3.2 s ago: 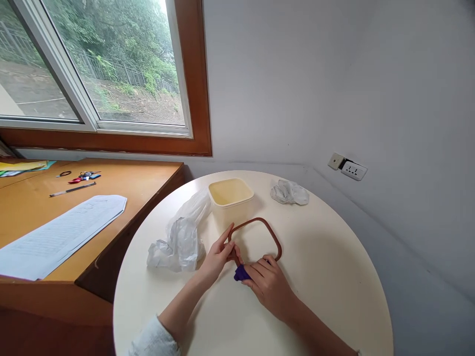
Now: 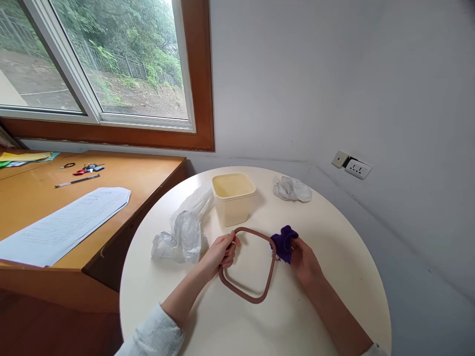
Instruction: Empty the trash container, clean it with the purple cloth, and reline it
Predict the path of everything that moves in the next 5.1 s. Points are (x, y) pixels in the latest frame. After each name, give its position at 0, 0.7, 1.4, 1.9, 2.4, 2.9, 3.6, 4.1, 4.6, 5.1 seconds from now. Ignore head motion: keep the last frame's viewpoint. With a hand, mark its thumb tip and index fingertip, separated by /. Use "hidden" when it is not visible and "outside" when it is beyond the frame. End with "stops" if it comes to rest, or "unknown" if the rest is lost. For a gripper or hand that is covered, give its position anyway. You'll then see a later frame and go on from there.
brown square rim ring: (249, 264) (247, 246) stops
purple cloth: (284, 243) (291, 240) (273, 242) (266, 250) (256, 254) (253, 250) (257, 245) (258, 243) (259, 245) (280, 242)
left hand: (236, 230)/(239, 246) (237, 234)/(232, 222) (255, 246)/(258, 245) (256, 246)/(249, 249) (251, 242)/(246, 247) (257, 252)/(258, 239) (243, 238)/(244, 229) (241, 237)/(239, 228) (241, 237)/(240, 229) (244, 236)/(244, 229)
right hand: (290, 236)/(288, 236) (298, 232)/(293, 229) (283, 234)/(275, 231) (273, 238)/(265, 231) (267, 246)/(271, 227) (258, 251)/(251, 237) (277, 237)/(268, 232) (281, 235)/(275, 231) (278, 238)/(272, 236) (298, 229)/(291, 228)

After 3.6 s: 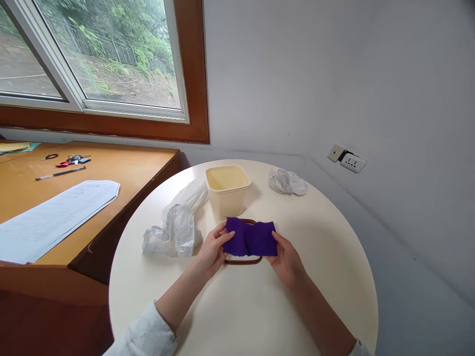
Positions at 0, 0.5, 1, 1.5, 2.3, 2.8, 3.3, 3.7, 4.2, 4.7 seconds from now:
purple cloth: (251, 238) (252, 237) (254, 238) (275, 235) (274, 242) (276, 240) (305, 238) (307, 245) (306, 254) (304, 256)
left hand: (237, 232)/(238, 222) (234, 231)/(234, 221) (235, 231)/(234, 223) (238, 230)/(238, 223) (244, 234)/(247, 235) (242, 238)/(247, 239) (281, 273)/(283, 252) (292, 287)/(287, 268) (296, 297)/(294, 277) (290, 294)/(293, 278)
right hand: (271, 230)/(263, 226) (276, 228)/(270, 224) (273, 231)/(267, 229) (293, 222)/(286, 221) (279, 233)/(278, 233) (278, 228)/(274, 224) (341, 217)/(335, 212) (350, 225)/(345, 226) (346, 233)/(347, 220) (324, 230)/(320, 222)

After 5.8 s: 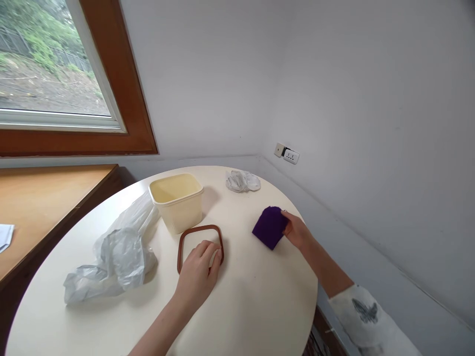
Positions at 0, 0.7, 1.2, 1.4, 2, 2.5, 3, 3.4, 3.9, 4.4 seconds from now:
brown square rim ring: (200, 249) (200, 249) (200, 249) (200, 249) (200, 249) (199, 252) (224, 237) (286, 217) (285, 222) (284, 223)
purple cloth: (270, 226) (277, 225) (273, 225) (277, 221) (282, 218) (283, 223) stops
large white plastic bag: (117, 253) (117, 253) (117, 253) (117, 253) (117, 253) (117, 253) (117, 253) (117, 253) (117, 253) (131, 255)
left hand: (218, 253)/(222, 255) (218, 257)/(220, 260) (219, 257)/(222, 261) (219, 258)/(222, 262) (217, 257)/(220, 262) (204, 251)/(208, 257) (204, 250)/(208, 255) (206, 252)/(211, 256) (180, 265)/(188, 265) (116, 273)/(116, 257)
right hand: (280, 212)/(277, 213) (288, 216)/(283, 204) (278, 222)/(274, 218) (269, 234)/(266, 233) (289, 212)/(287, 214) (255, 224)/(251, 223) (243, 254)/(238, 257) (290, 234)/(288, 234) (289, 238)/(290, 230) (254, 254)/(251, 248)

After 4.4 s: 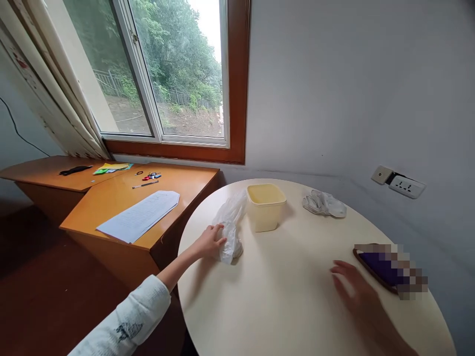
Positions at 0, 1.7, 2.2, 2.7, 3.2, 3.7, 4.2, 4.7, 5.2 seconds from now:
large white plastic bag: (230, 229) (257, 241) (261, 234) (271, 245) (282, 235) (318, 165) (312, 162) (308, 161) (278, 163)
left hand: (226, 237)/(225, 227) (259, 252)/(263, 245) (265, 250)/(269, 254) (273, 256)/(273, 249) (238, 230)/(244, 222) (239, 222)/(228, 205) (241, 220)/(230, 206) stops
right hand: (336, 279)/(331, 272) (290, 238)/(284, 233) unknown

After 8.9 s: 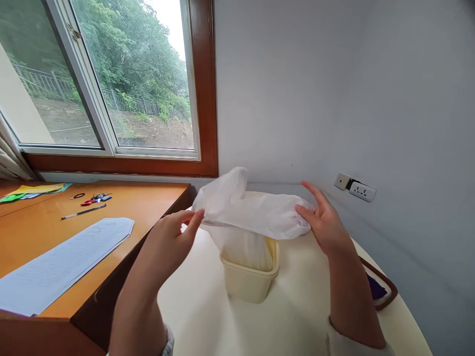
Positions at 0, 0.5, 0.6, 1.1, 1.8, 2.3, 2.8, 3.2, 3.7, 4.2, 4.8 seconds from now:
large white plastic bag: (249, 218) (252, 240) (251, 249) (247, 258) (244, 269) (247, 275) (250, 280) (248, 283) (249, 282) (253, 277) (252, 271)
right hand: (297, 205)/(302, 182) (319, 228)/(307, 216) (318, 241)/(305, 229) (302, 227)/(297, 228) (271, 251)/(252, 258) (278, 249)/(266, 251) (277, 237)/(277, 249) (277, 238)/(276, 241) (282, 236)/(274, 228) (288, 247)/(288, 252) (288, 244)/(285, 248)

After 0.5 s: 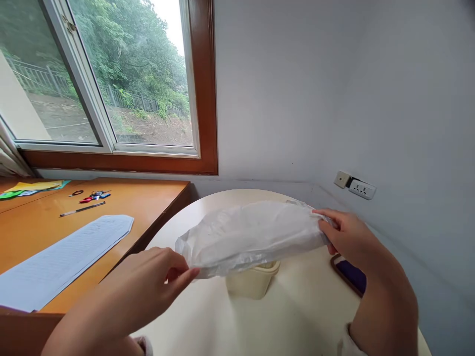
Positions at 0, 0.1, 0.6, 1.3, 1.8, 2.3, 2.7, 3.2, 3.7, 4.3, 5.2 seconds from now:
large white plastic bag: (252, 237) (251, 245) (248, 255) (244, 265) (247, 272) (250, 277) (248, 280) (249, 279) (252, 273) (252, 267) (250, 267)
pale yellow trash container: (252, 278) (252, 278) (252, 278) (252, 278) (252, 278) (252, 278) (252, 278) (252, 278) (252, 278) (252, 278) (249, 255)
right hand: (319, 225)/(308, 213) (318, 238)/(305, 226) (303, 224)/(297, 225) (271, 248)/(252, 255) (279, 246)/(266, 248) (277, 234)/(277, 246) (277, 235)/(276, 239) (282, 233)/(274, 225) (287, 244)/(287, 249) (288, 241)/(285, 245) (260, 250)/(252, 259)

